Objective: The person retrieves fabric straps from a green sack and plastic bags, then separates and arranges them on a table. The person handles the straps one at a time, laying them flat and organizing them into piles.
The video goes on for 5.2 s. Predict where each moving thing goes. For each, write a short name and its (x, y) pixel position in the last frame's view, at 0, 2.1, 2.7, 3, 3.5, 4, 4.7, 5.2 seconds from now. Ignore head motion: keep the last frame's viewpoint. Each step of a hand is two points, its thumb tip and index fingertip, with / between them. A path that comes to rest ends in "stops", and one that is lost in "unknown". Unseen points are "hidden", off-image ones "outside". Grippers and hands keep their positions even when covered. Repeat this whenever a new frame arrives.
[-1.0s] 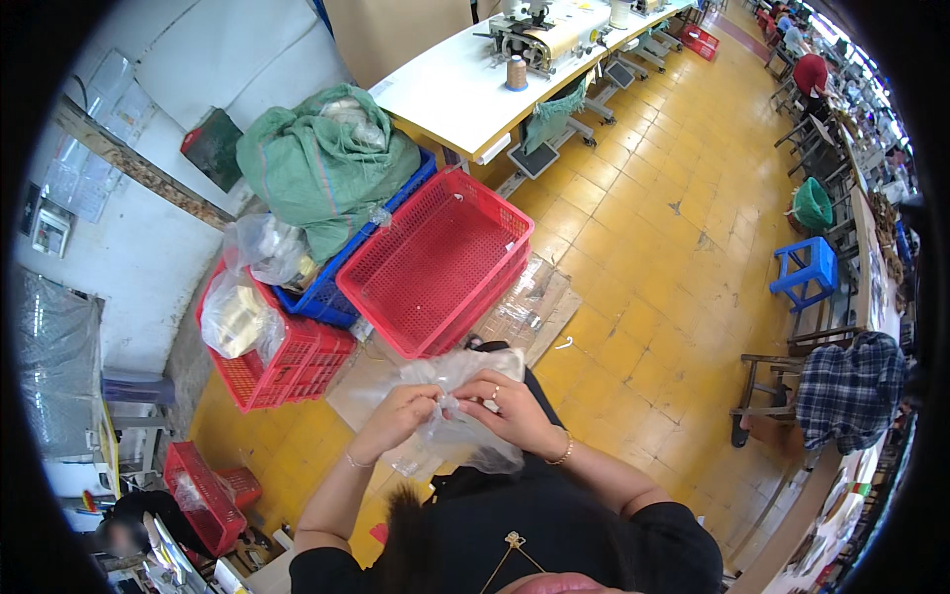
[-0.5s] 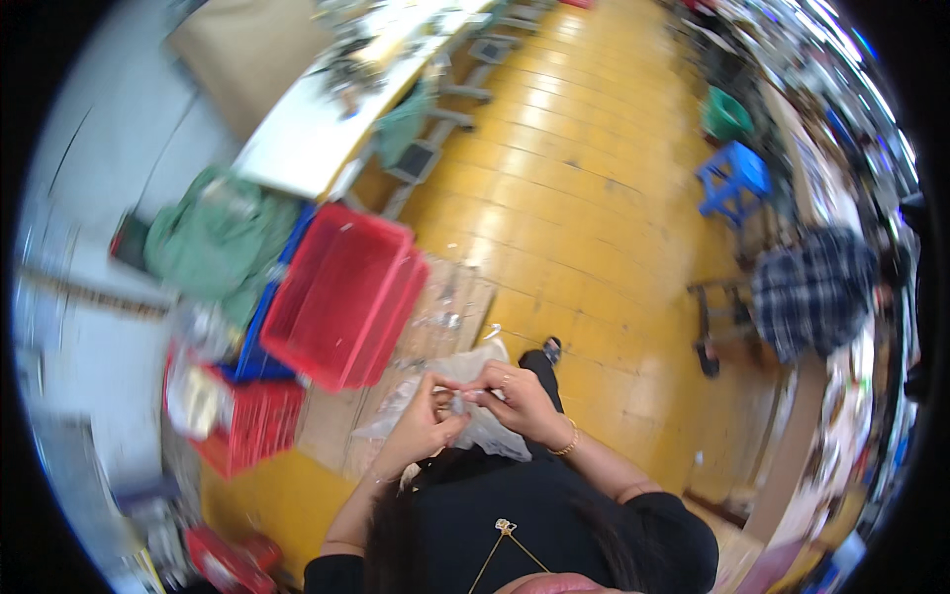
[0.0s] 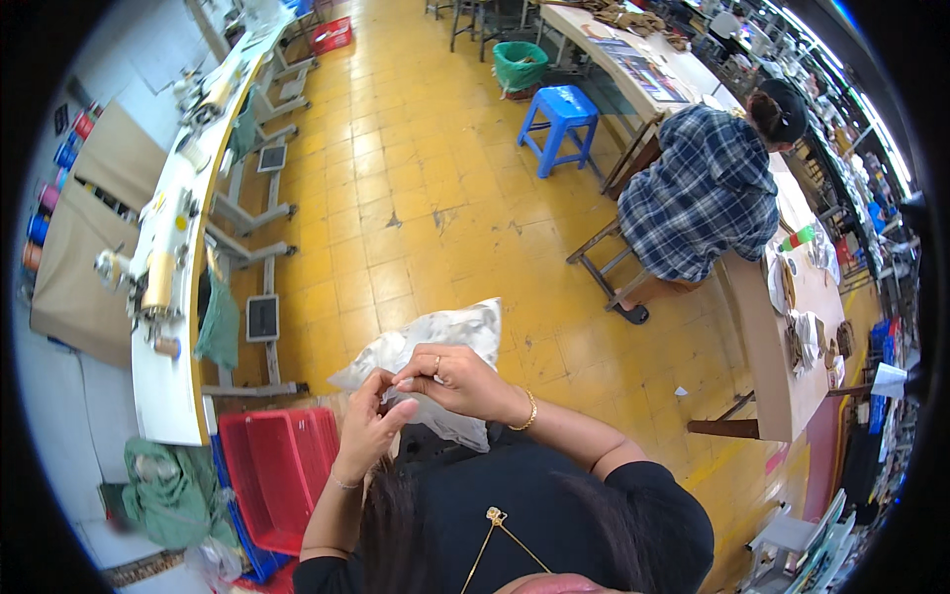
clear plastic bag of off-white straps: (438, 364) (621, 4) (627, 24) (624, 35) (624, 37) (628, 33) (633, 43) (631, 52)
left hand: (415, 391)/(406, 391) outside (629, 14)/(629, 17) (623, 26)/(622, 28) (625, 31)/(625, 33) (629, 27)/(629, 28) (627, 51)/(640, 40) (614, 53)/(624, 40)
right hand: (403, 386)/(400, 378) outside (631, 16)/(633, 17) (628, 29)/(629, 30) (629, 32)/(632, 32) (637, 34)/(639, 35) (655, 44)/(652, 45) (644, 60)/(653, 62)

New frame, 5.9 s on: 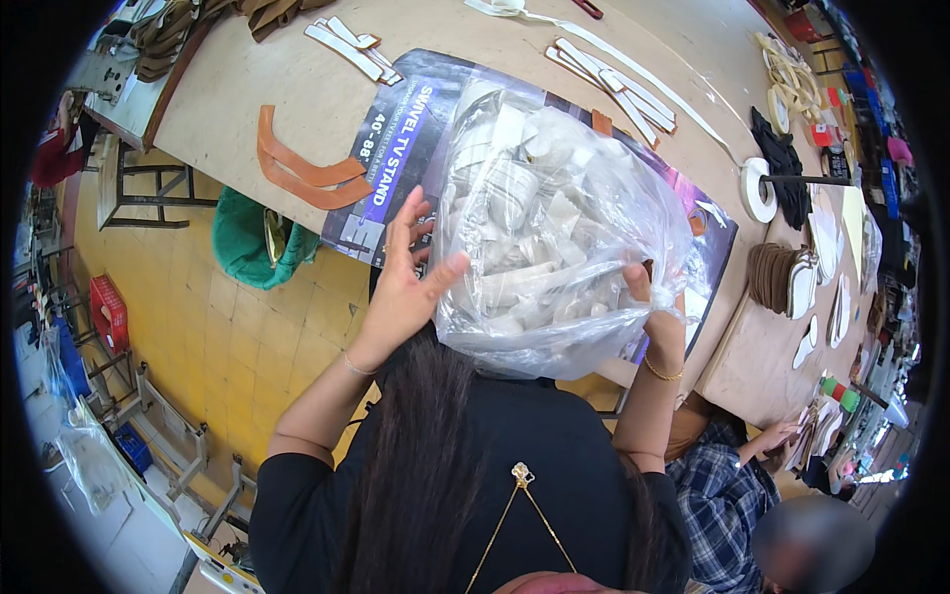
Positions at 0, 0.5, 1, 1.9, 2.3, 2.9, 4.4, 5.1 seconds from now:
clear plastic bag of off-white straps: (546, 235) (550, 227) (545, 259) (560, 250) (553, 239) (571, 248) (493, 264) (446, 180)
left hand: (472, 265)/(414, 191) (445, 212)/(430, 191) (535, 228)/(537, 185) (427, 15)/outside (509, 327)/(564, 271) (532, 278)/(588, 247) (387, 335)/(437, 259) (408, 296)/(373, 258)
right hand: (618, 269)/(628, 241) (621, 240)/(634, 210) (567, 245)/(569, 209) (567, 392)/(563, 381) (547, 409)/(522, 399) (619, 266)/(625, 230) (484, 367)/(431, 357) (445, 229)/(426, 175)

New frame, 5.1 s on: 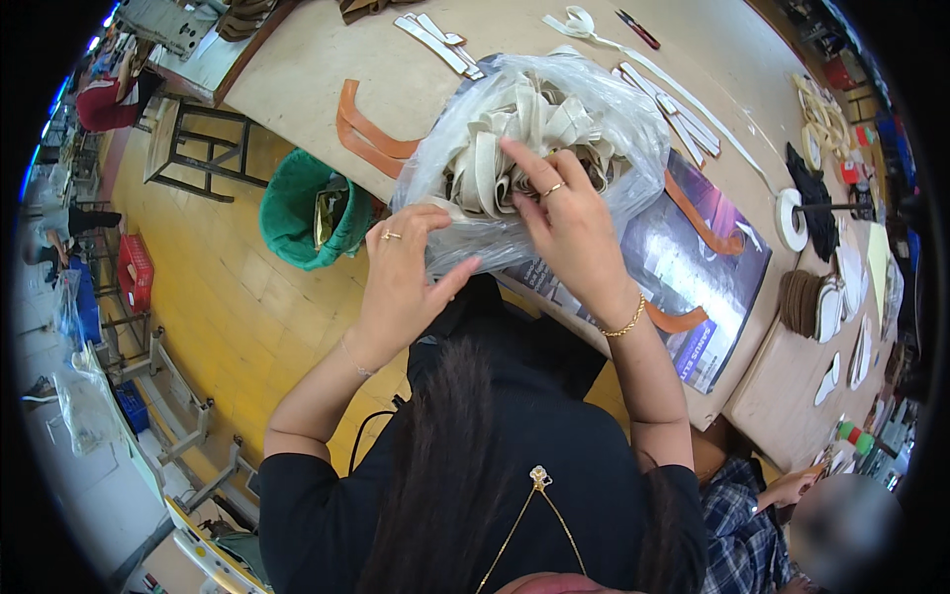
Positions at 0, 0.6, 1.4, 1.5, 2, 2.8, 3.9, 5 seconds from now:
clear plastic bag of off-white straps: (527, 156) (537, 147) (538, 142) (539, 140) (535, 120) (530, 127) (523, 127) (545, 168)
bunch of curved off-white straps: hidden hidden hidden hidden hidden hidden (617, 105) (677, 101)
left hand: (472, 264)/(448, 218) (468, 191)/(442, 179) (532, 209)/(469, 103) (519, 196)/(454, 100) (514, 169)/(482, 111) (550, 168)/(523, 154) (515, 139)/(491, 134) (410, 272)/(436, 249)
right hand: (519, 202)/(513, 145) (573, 204)/(579, 181) (568, 182)/(576, 159) (568, 157)/(574, 137) (559, 131)/(559, 117) (558, 150)/(557, 145) (667, 120)/(645, 122) (665, 117)/(671, 121)

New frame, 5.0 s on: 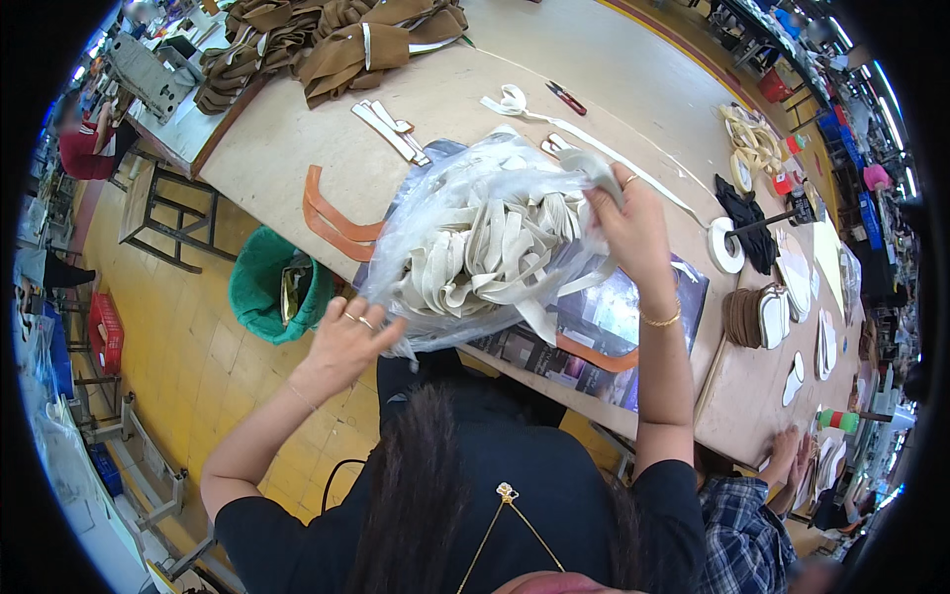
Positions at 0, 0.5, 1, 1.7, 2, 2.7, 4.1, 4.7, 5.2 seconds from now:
clear plastic bag of off-white straps: (482, 245) (446, 143) (622, 25) (639, 91) stops
bunch of curved off-white straps: (594, 169) (707, 91) (760, 118) (581, 204) (516, 194) (499, 176) stops
left hand: (375, 341)/(397, 320) (255, 30)/(258, 19) outside (525, 182)/(553, 192) (473, 161)/(480, 165) (430, 153)/(416, 134) (414, 173)/(416, 164) stops
right hand: (583, 185)/(591, 188) (684, 22)/(681, 24) (765, 54)/(767, 61) (584, 184)/(546, 208) (516, 208)/(503, 204) (553, 218)/(549, 219) (431, 175)/(432, 163) stops

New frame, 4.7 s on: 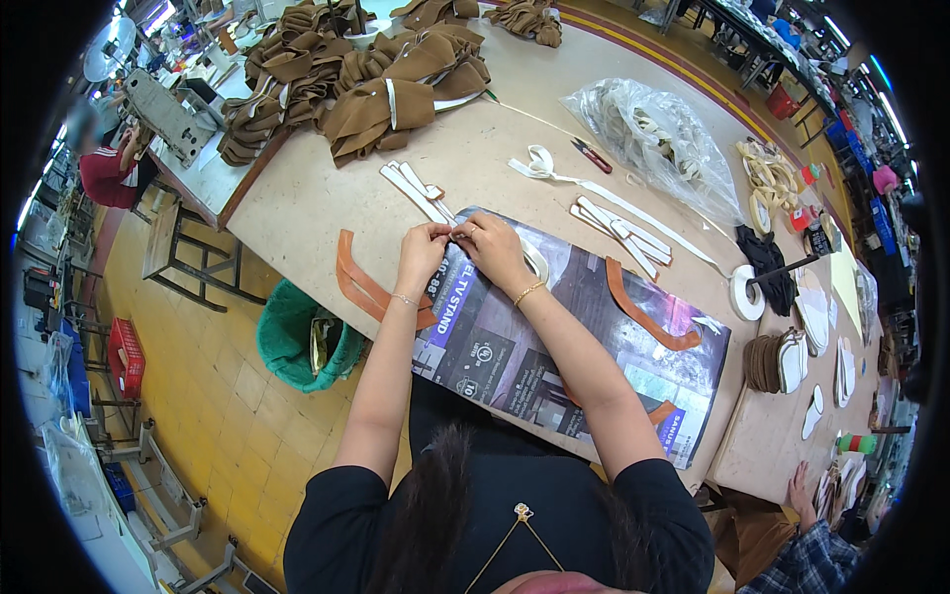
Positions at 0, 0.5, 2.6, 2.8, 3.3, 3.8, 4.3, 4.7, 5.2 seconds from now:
curved off-white fabric strap: hidden hidden (591, 365) (591, 373) (595, 358) (628, 387) (689, 447) (666, 438) (610, 416)
curved off-white fabric strap: hidden hidden hidden hidden (577, 348) (564, 325) (504, 301) (502, 292) (502, 292)
left hand: (443, 236)/(446, 231) (443, 237)/(447, 231) (574, 363)/(598, 339) (576, 372)/(596, 348) (581, 345)/(591, 344) (500, 269)/(509, 269) (496, 272)/(465, 231) (586, 435)/(582, 427) (567, 392)/(560, 381)
right hand: (459, 241)/(460, 234) (456, 239)/(457, 230) (594, 361)/(599, 353) (597, 372)/(601, 363) (585, 368)/(601, 354) (675, 385)/(680, 377) (709, 429)/(718, 414) (710, 422)/(726, 401) (656, 438)/(673, 421)

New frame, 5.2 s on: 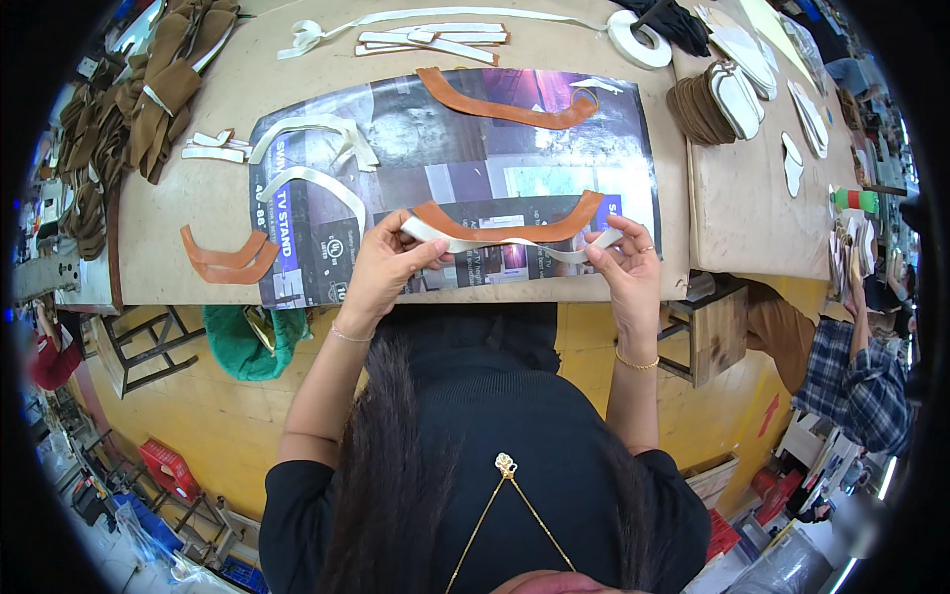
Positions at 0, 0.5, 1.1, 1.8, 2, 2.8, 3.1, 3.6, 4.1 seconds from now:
curved off-white fabric strap: (514, 242) (518, 234) (526, 210) (511, 126) (504, 123) (498, 125) stops
left hand: (441, 241)/(430, 232) (454, 227)/(410, 170) (455, 187)/(452, 173) (453, 103)/(443, 100) (448, 104)/(438, 97) (431, 97)/(411, 103) stops
right hand: (592, 245)/(608, 215) (575, 235)/(578, 220) (564, 209)/(572, 194) (547, 124)/(552, 122) (543, 124)/(551, 122) (537, 126)/(543, 121) (538, 130)/(543, 126) stops

